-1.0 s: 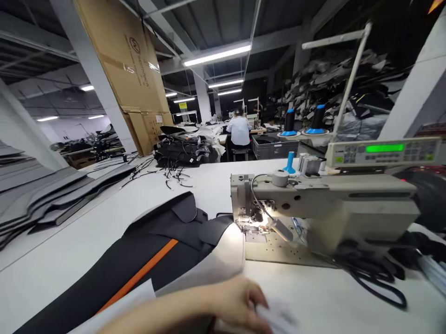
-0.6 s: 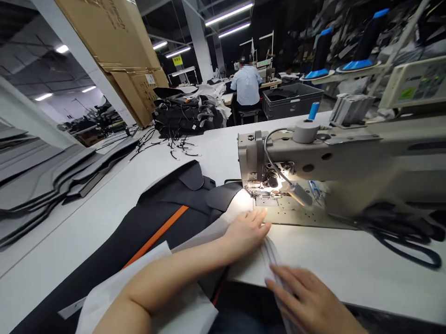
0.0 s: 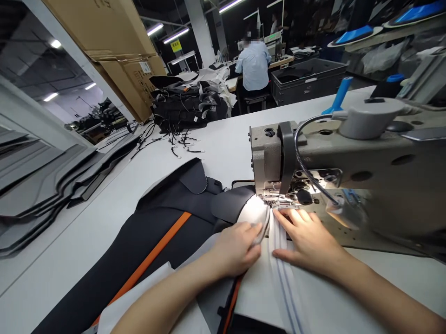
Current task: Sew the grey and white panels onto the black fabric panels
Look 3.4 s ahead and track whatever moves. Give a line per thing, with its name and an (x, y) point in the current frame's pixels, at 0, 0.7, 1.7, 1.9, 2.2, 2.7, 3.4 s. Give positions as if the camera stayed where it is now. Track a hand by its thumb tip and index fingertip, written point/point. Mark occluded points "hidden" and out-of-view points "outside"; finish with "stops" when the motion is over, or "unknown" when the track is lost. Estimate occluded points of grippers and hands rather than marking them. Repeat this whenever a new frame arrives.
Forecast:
black seat cover with orange stripe and grey-white panels: (167, 249) (169, 253) (176, 246) (175, 251) (178, 246) (195, 265) (198, 248)
white strip with blue lines: (284, 274) (285, 276) (297, 277) (299, 282) (300, 289) (302, 295) (295, 282)
left hand: (259, 246)/(263, 227) (270, 256)/(271, 236) (287, 265)/(274, 234) (255, 307)/(262, 250) (236, 275)/(252, 233) (265, 280)/(275, 252) (268, 242)/(276, 231)
right hand: (274, 246)/(273, 212) (286, 225)/(276, 218) (280, 222)/(273, 212) (280, 220)/(276, 214) (281, 222)/(277, 220) (281, 225)/(277, 222) (279, 225)/(273, 216)

